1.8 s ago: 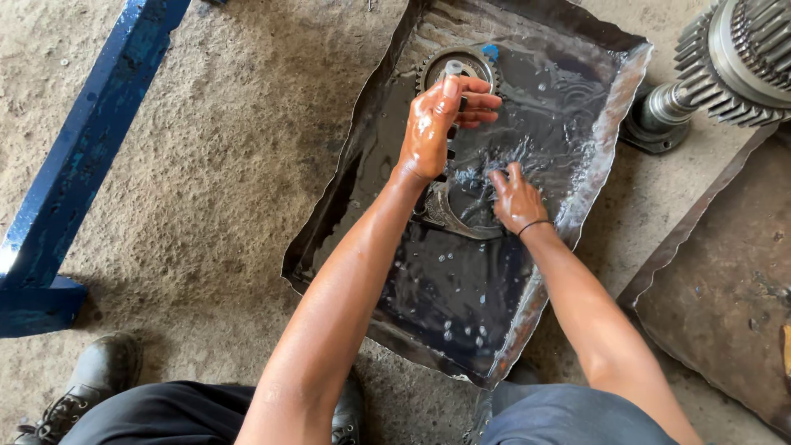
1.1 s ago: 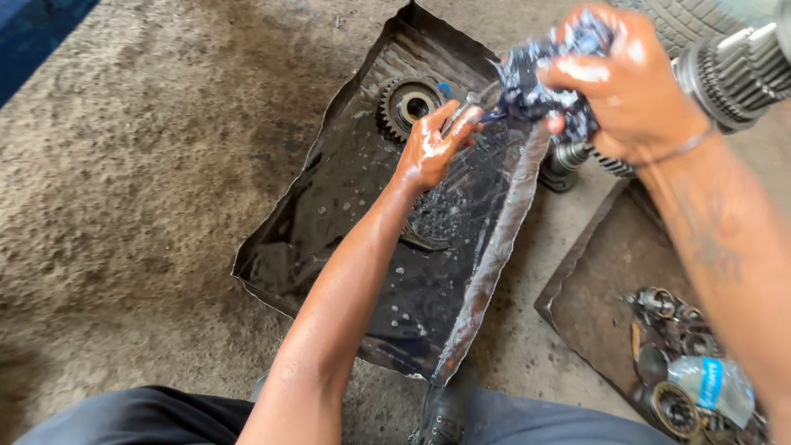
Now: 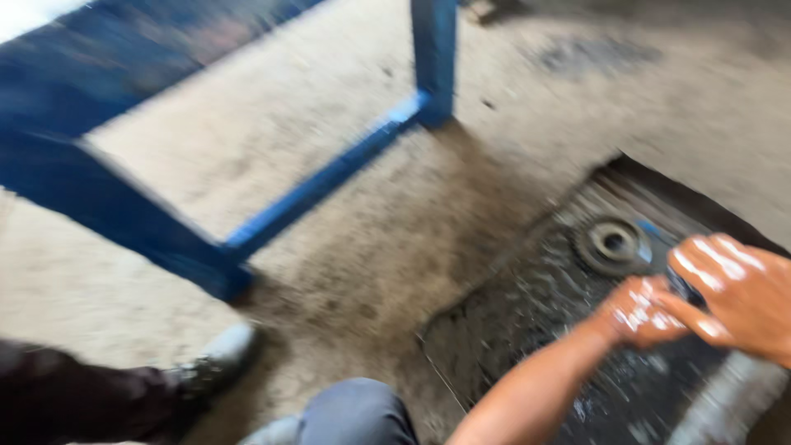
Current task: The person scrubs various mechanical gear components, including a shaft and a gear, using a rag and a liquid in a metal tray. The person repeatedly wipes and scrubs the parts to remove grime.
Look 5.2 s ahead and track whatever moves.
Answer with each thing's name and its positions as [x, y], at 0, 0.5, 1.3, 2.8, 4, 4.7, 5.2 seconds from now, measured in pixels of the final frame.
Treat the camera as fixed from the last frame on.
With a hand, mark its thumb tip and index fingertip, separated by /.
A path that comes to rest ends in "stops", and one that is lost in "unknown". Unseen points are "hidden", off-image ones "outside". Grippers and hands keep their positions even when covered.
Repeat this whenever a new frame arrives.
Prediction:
metal shaft with shift forks: [624, 324] [604, 334] [600, 290] [609, 297] [621, 268] [571, 263] [560, 270]
dark blue wet rag: [686, 284] [649, 288] [670, 252] [655, 259] [606, 321] [707, 262] [616, 218]
left hand: [692, 328]/[687, 315] [668, 339]/[658, 321] [667, 287]/[662, 263] [684, 286]/[668, 259] [666, 258]/[645, 253] [621, 203]/[622, 199] [613, 223]/[613, 223]
right hand: [658, 300]/[675, 266] [644, 316]/[644, 293] [694, 274]/[671, 255] [661, 230]/[678, 248] [604, 303]/[628, 283] [712, 245]/[701, 232] [601, 220]/[616, 221]

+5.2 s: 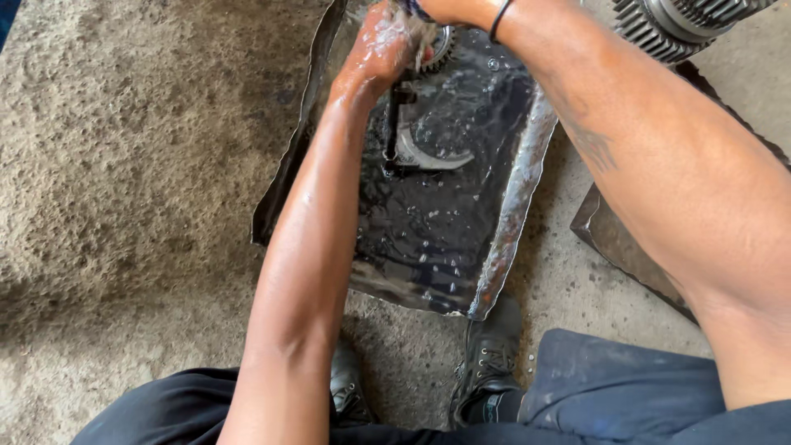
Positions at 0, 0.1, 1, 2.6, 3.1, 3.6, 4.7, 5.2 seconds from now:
metal shaft with shift forks: [394, 105] [398, 105] [412, 104] [373, 102] [374, 110] [375, 118] [379, 122] [381, 125]
dark blue wet rag: [418, 10] [419, 15] [451, 166] [382, 172] [381, 95] [397, 206] [406, 171] [409, 177]
left hand: [426, 19]/[428, 19] [421, 24]/[417, 10] [494, 51]/[450, 34] [362, 1]/[360, 18] unknown
right hand: [401, 21]/[421, 16] [399, 26]/[424, 24] [437, 184]/[454, 151] [374, 186]/[375, 168] [343, 121]/[366, 80] [396, 227]/[389, 193] [412, 167]/[405, 157] [408, 173]/[403, 165]

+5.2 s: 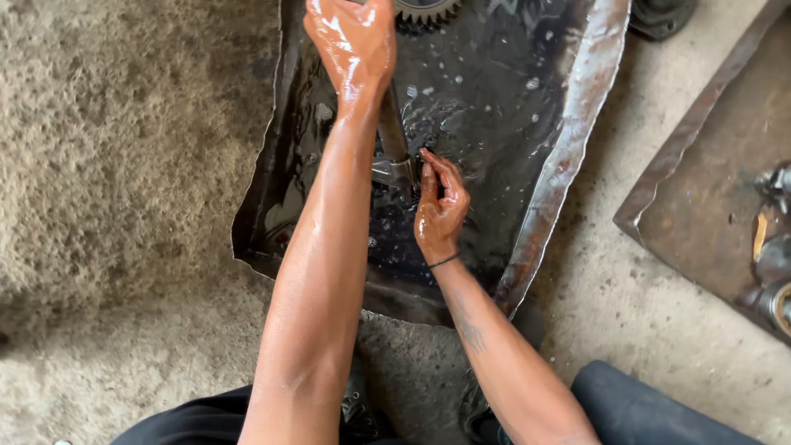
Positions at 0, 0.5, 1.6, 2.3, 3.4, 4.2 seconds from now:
dark blue wet rag: [428, 167] [426, 146] [435, 139] [471, 149] [434, 122] [432, 131]
left hand: outside/[354, 4] outside outside outside/[359, 0] [389, 16]/[374, 17] [395, 16]/[378, 17]
right hand: [426, 163]/[422, 150] [428, 146]/[423, 140] [428, 112]/[426, 106] [465, 147]/[457, 123] [421, 110]/[427, 103] [411, 119]/[401, 87]

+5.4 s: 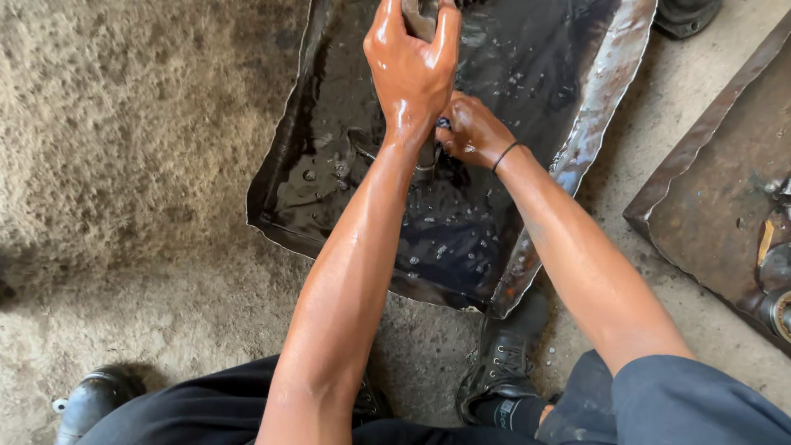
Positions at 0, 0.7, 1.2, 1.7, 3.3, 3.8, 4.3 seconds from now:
dark blue wet rag: [445, 126] [452, 122] [449, 125] [477, 156] [449, 130] [448, 183] hidden
left hand: [446, 6]/[427, 10] [449, 13]/[429, 6] [442, 15]/outside outside unknown
right hand: [442, 126]/[431, 106] [444, 105]/[440, 87] [431, 106]/[428, 77] [474, 138]/[470, 124] [448, 139]/[446, 118] [463, 194]/[440, 172] [354, 186]/[335, 161]

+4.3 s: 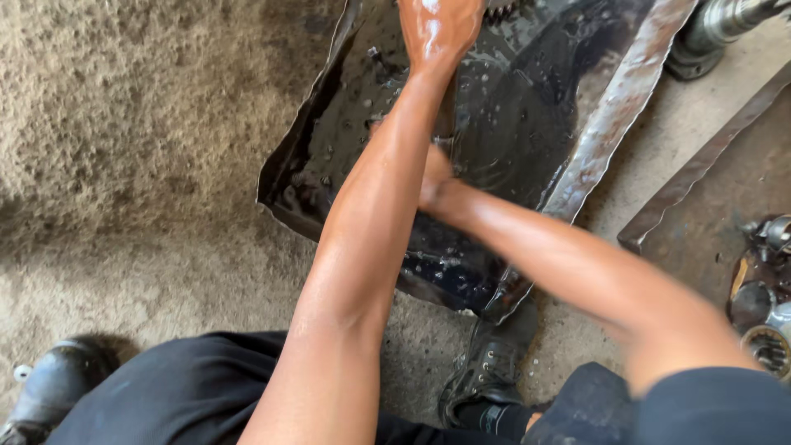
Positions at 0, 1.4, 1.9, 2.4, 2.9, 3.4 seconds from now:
metal shaft with shift forks: [445, 99] [460, 91] [455, 86] [462, 77] stops
dark blue wet rag: hidden [374, 132] [441, 181] [506, 164] [514, 166] [456, 170]
left hand: outside/[451, 1] outside outside outside outside outside
right hand: [376, 174]/[361, 148] [393, 141]/[396, 147] [471, 214]/[452, 202] [509, 181]/[512, 136] [507, 168]/[505, 159] [443, 170]/[452, 160]

